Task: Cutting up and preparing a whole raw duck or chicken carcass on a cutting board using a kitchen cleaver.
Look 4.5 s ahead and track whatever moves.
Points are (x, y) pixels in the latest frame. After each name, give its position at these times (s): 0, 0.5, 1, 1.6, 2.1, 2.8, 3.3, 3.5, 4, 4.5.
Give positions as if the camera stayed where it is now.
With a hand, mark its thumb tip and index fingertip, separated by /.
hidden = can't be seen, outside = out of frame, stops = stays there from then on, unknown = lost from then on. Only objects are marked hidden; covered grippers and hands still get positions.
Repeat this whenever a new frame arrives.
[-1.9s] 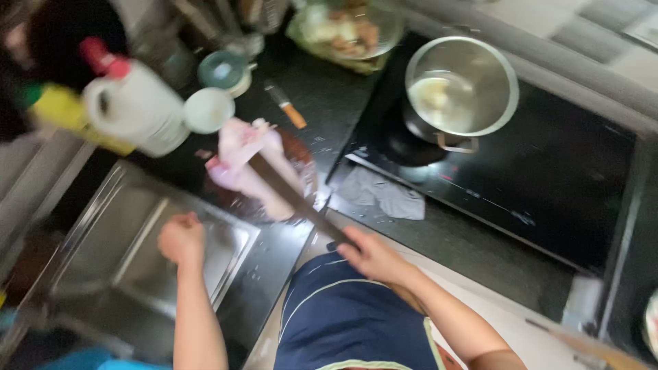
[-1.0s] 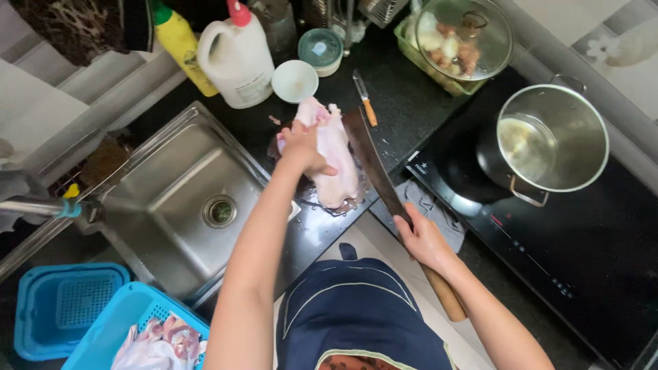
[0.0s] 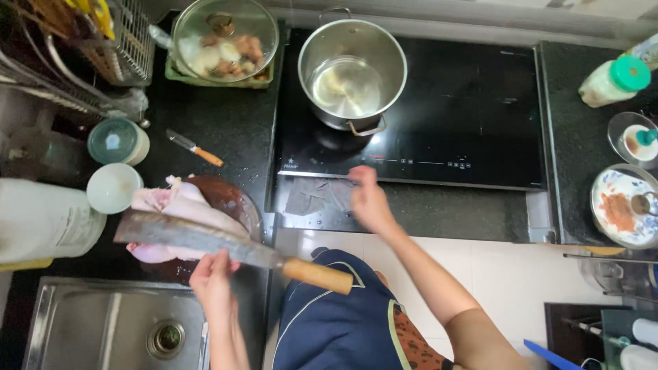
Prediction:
large cleaver with wooden handle: (236, 250) (234, 262) (233, 260) (233, 262) (233, 261) (222, 277) (216, 306) (214, 299) stops
glass pot lid with brass knob: (224, 39) (224, 39) (224, 39) (224, 39) (224, 39) (224, 39) (225, 41) (230, 37) (328, 62) (351, 74)
left hand: (224, 253)/(228, 258) (217, 264)/(220, 272) (217, 264)/(221, 270) (218, 266)/(222, 272) (220, 265)/(226, 271) (209, 284)/(213, 286) (201, 323)/(207, 325) (196, 321)/(200, 322) (187, 311)/(191, 314) (188, 313)/(191, 318)
right hand: (359, 190)/(357, 170) (384, 180)/(388, 162) (383, 179)/(387, 161) (373, 180)/(378, 162) (361, 181)/(364, 165) (249, 97)/(244, 92) (220, 18)/(222, 12) (227, 18)/(228, 12) (327, 36)/(328, 33) (355, 56)/(358, 53)

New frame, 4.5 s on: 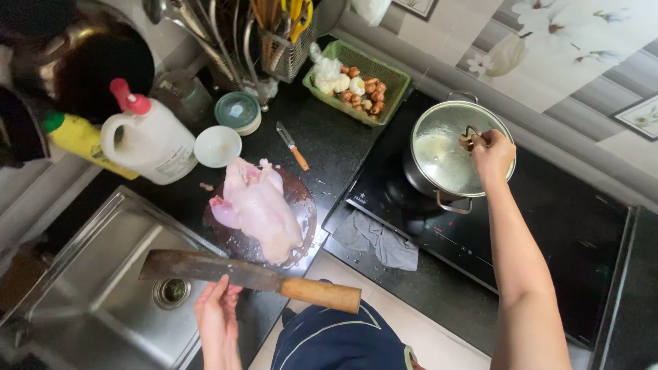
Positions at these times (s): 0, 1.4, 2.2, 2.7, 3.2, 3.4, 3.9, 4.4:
large cleaver with wooden handle: (250, 275) (328, 238) (339, 232) (325, 226) (301, 218) (292, 214) (312, 217) (314, 224)
left hand: (224, 279)/(224, 285) (262, 211)/(238, 179) (261, 227)/(242, 183) (268, 226)/(236, 181) (267, 222)/(240, 189) (268, 224)/(242, 190) stops
right hand: (478, 137)/(481, 136) (326, 251)/(319, 250) (342, 240)/(342, 246) (327, 237)/(330, 231) (301, 229)/(310, 220) (289, 219)/(296, 212) (312, 227)/(318, 219) (313, 234)/(317, 225)

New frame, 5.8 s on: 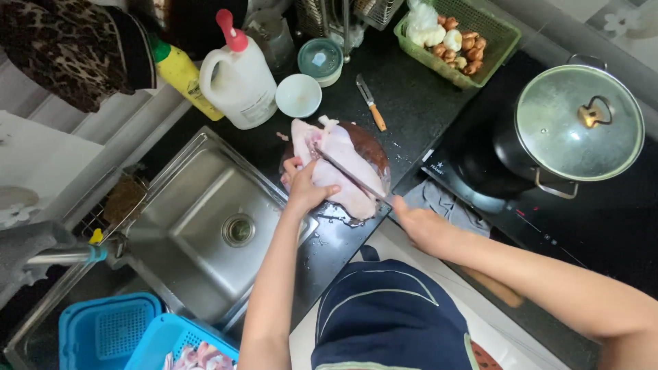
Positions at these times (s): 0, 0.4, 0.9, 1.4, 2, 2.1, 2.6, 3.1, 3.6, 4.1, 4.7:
large cleaver with wooden handle: (389, 201) (370, 195) (363, 185) (372, 200) (375, 201) (392, 213) (392, 213) (386, 193) (384, 195) (412, 223) (417, 220)
left hand: (339, 192)/(323, 163) (335, 190)/(314, 161) (341, 186)/(323, 158) (331, 194)/(315, 167) (329, 193)/(312, 169) (330, 194)/(315, 168) (325, 194)/(314, 171) (330, 193)/(318, 169) (336, 195)/(328, 184) (338, 196)/(321, 176) (330, 196)/(321, 174)
right hand: (412, 232)/(399, 203) (387, 224)/(377, 193) (375, 201)/(370, 184) (388, 218)/(381, 199) (401, 224)/(384, 198) (421, 239)/(400, 210) (399, 229)/(400, 216) (406, 211)/(401, 193) (397, 210)/(395, 193) (422, 239)/(428, 232) (434, 236)/(439, 230)

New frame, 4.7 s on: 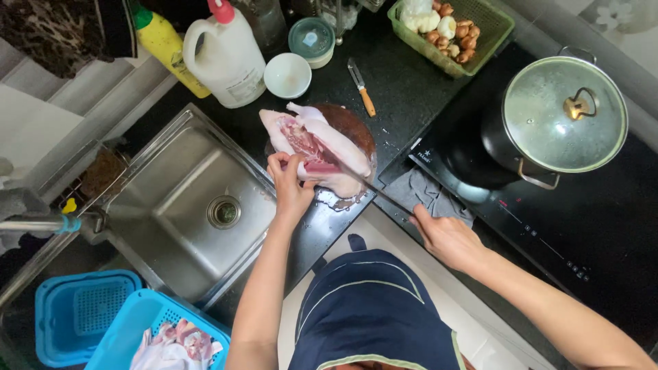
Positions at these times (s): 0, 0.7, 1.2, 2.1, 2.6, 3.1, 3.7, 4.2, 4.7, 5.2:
large cleaver with wooden handle: (399, 207) (397, 204) (393, 208) (392, 213) (396, 214) (398, 206) (422, 187) (386, 204) (396, 215) (393, 210)
left hand: (313, 181)/(304, 159) (312, 182)/(303, 159) (316, 182)/(318, 158) (299, 188)/(298, 169) (298, 185)/(299, 167) (294, 183)/(298, 162) (293, 180)/(297, 161) (294, 177)/(295, 156) (308, 172)/(295, 176) (298, 161)/(292, 162)
right hand: (415, 222)/(421, 217) (421, 229)/(416, 212) (415, 232)/(408, 214) (416, 236)/(412, 224) (417, 238)/(410, 223) (409, 228)/(419, 222) (417, 236)/(419, 223) (398, 222)/(404, 213) (409, 235)/(416, 230) (402, 223)/(406, 224)

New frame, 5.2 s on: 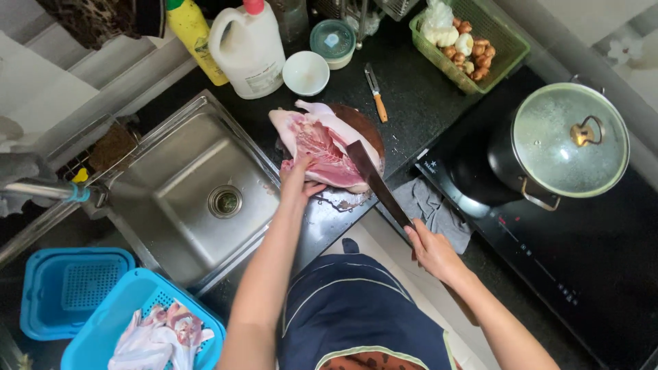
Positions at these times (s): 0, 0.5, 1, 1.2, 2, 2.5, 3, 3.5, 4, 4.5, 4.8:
large cleaver with wooden handle: (399, 216) (405, 201) (383, 210) (379, 213) (395, 210) (399, 219) (393, 212) (392, 215) (403, 227) (400, 227) (406, 233)
raw duck carcass: (324, 147) (321, 145) (304, 134) (306, 139) (303, 143) (306, 141) (308, 144) (309, 145) (315, 147) stops
left hand: (311, 157)/(304, 158) (308, 160)/(286, 148) (302, 170)/(269, 150) (304, 174)/(273, 154) (301, 171)/(266, 153) (298, 169)/(267, 148) (295, 170)/(260, 147) (297, 170)/(269, 146) (298, 169)/(273, 144) (296, 167)/(269, 141) (295, 167)/(270, 138)
right hand: (407, 230)/(411, 232) (416, 234)/(419, 218) (393, 233)/(400, 229) (393, 235)/(399, 229) (409, 238)/(420, 233) (429, 244)/(422, 222) (403, 235)/(413, 230) (407, 237)/(415, 233) (429, 254)/(425, 242) (412, 248)/(421, 242) (432, 265)/(427, 242)

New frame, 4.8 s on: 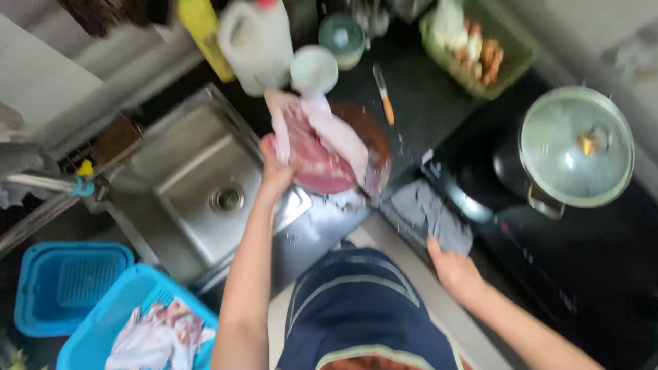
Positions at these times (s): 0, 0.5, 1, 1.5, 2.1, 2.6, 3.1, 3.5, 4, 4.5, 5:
large cleaver with wooden handle: (411, 230) (389, 214) (393, 217) (366, 198) (415, 224) (405, 228) (407, 225) (423, 236) (394, 173) (378, 163) (379, 171)
left hand: (299, 163)/(275, 134) (316, 168)/(275, 133) (316, 176)/(280, 138) (315, 176)/(280, 138) (314, 176)/(286, 133) (317, 169)/(285, 129) (316, 168)/(284, 129) (316, 170)/(288, 131) (311, 158)/(261, 149) (305, 164)/(283, 159) (300, 174)/(286, 157)
right hand: (437, 262)/(432, 239) (400, 234)/(408, 230) (402, 233)/(410, 230) (385, 217)/(380, 199) (447, 256)/(442, 234) (421, 252)/(429, 247) (432, 255)/(425, 232) (438, 265)/(446, 259) (385, 179)/(402, 167) (368, 173)/(383, 162) (334, 150)/(337, 137)

